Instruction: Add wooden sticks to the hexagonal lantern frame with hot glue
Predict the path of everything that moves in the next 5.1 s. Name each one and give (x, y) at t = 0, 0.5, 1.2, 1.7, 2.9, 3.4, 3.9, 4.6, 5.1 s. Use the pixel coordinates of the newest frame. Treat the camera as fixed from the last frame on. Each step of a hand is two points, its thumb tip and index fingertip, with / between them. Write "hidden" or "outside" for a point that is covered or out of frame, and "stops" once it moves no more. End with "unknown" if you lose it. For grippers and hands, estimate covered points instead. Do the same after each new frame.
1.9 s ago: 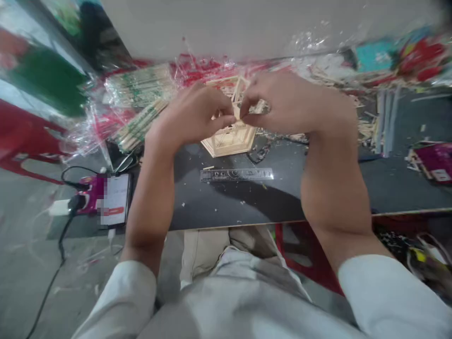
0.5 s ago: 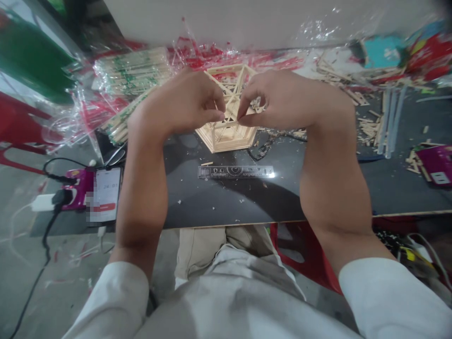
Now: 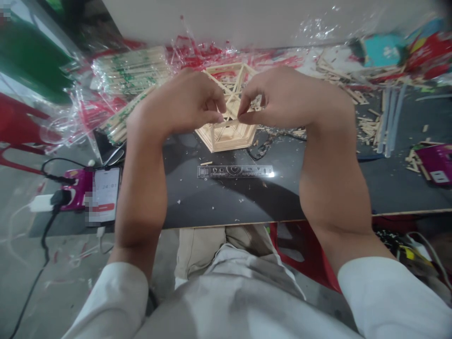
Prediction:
left hand: (223, 119)/(222, 120) (220, 120)/(220, 121) (230, 124)/(226, 128) (230, 124)/(223, 127) (224, 117)/(215, 121) (209, 130)/(211, 130) (216, 128)/(210, 131) (220, 128)/(214, 129) (224, 126)/(215, 130)
right hand: (239, 121)/(244, 123) (241, 122)/(244, 122) (256, 107)/(255, 111) (265, 115)/(262, 119) (264, 118)/(261, 120) (264, 117)/(260, 120) (260, 122)/(259, 122) (260, 121)/(260, 124) (260, 121)/(263, 122)

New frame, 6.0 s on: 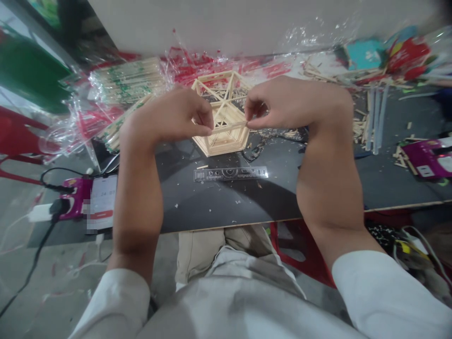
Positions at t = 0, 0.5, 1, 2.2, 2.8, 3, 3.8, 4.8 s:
left hand: (214, 132)/(207, 134) (209, 133)/(208, 133) (215, 134)/(212, 137) (220, 131)/(214, 131) (200, 110)/(195, 117) (190, 109)/(191, 115) (194, 112)/(209, 115) (206, 120)/(211, 127)
right hand: (249, 126)/(251, 124) (248, 126)/(249, 123) (257, 126)/(250, 124) (253, 126)/(250, 123) (246, 130)/(251, 123) (246, 127)/(250, 120) (260, 108)/(252, 85) (254, 110)/(243, 96)

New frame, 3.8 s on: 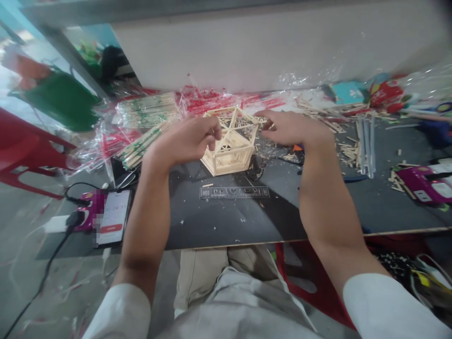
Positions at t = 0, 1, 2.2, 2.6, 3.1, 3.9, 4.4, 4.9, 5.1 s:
clear plastic ruler: (234, 192) (234, 192) (234, 192) (234, 192) (229, 197) (219, 187) (241, 210) stops
pair of wooden chopsticks: hidden hidden hidden hidden hidden hidden (167, 119) (255, 163) (251, 167)
clear chopstick wrapper with green print: hidden hidden hidden hidden hidden hidden (167, 119) (256, 162) (253, 164)
left hand: (205, 139)/(218, 142) (215, 145)/(219, 151) (213, 156)/(213, 145) (206, 157)/(212, 160) (194, 134)/(195, 135) (169, 155)/(167, 151) (160, 133)/(165, 129) (249, 179)/(248, 177) (250, 179)/(247, 171)
right hand: (261, 136)/(254, 116) (256, 137)/(246, 125) (252, 163)/(255, 158) (251, 198)/(250, 187) (249, 193)/(258, 189) (233, 178)/(241, 180) (239, 178)/(255, 182) (280, 162)/(262, 158) (270, 166)/(262, 156)

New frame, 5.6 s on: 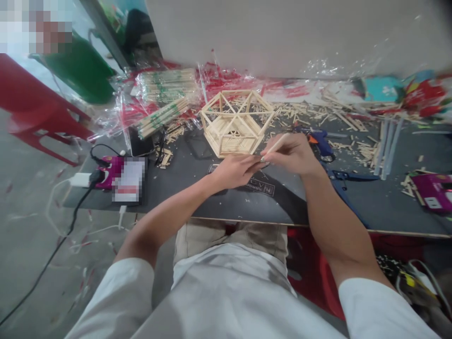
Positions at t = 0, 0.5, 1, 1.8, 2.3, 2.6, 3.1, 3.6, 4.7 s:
pair of wooden chopsticks: (267, 153) (287, 142) (284, 133) (291, 128) (280, 136) (279, 138) (278, 140) (267, 155) (253, 158)
clear chopstick wrapper with green print: (259, 161) (264, 159) (256, 149) (124, 71) hidden hidden hidden hidden hidden
left hand: (259, 165)/(259, 163) (257, 164)/(261, 156) (249, 154)/(249, 148) (127, 67)/(110, 86) unknown
right hand: (261, 157)/(268, 160) (299, 138)/(279, 135) (326, 109)/(311, 119) (347, 110)/(314, 118) (320, 108)/(302, 119) (316, 106)/(305, 119) (316, 106)/(308, 121) (300, 117)/(297, 128) (276, 132)/(285, 138)

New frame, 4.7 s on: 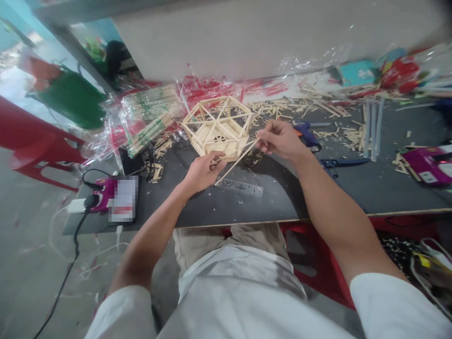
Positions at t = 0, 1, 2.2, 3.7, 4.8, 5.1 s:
clear plastic ruler: (234, 186) (234, 186) (221, 183) (253, 147) (230, 134) (226, 157)
pair of wooden chopsticks: (238, 161) (234, 171) hidden (229, 170) stops
left hand: (225, 164)/(224, 157) (218, 170)/(229, 158) (219, 168)/(222, 170) (219, 155)/(219, 169) (216, 155)/(215, 159) (202, 146)/(213, 160)
right hand: (255, 134)/(267, 137) (256, 172)/(254, 173) (226, 188)/(226, 182) (237, 153)/(242, 149) (250, 164)/(248, 162) (247, 170)/(243, 169)

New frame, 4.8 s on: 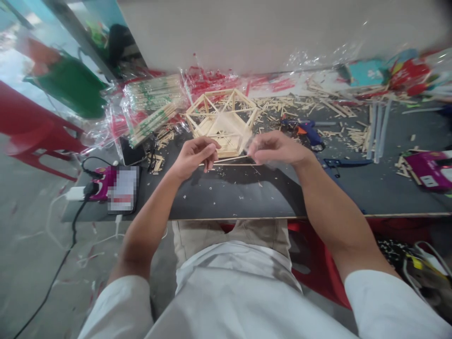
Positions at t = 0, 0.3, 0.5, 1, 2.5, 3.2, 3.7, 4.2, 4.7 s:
clear plastic ruler: (234, 127) (229, 151) (249, 151) (265, 150) (255, 143) (255, 141) stops
left hand: (220, 147)/(218, 152) (206, 136)/(216, 153) (218, 144)/(215, 151) (221, 150)/(217, 159) (218, 141)/(213, 153) stops
right hand: (254, 158)/(252, 156) (250, 164)/(246, 164) (255, 161)/(248, 158) (280, 174)/(256, 156) (244, 138)/(246, 160) (243, 137)/(245, 157) (242, 137)/(244, 156) (240, 137)/(247, 136) (242, 136)/(245, 134)

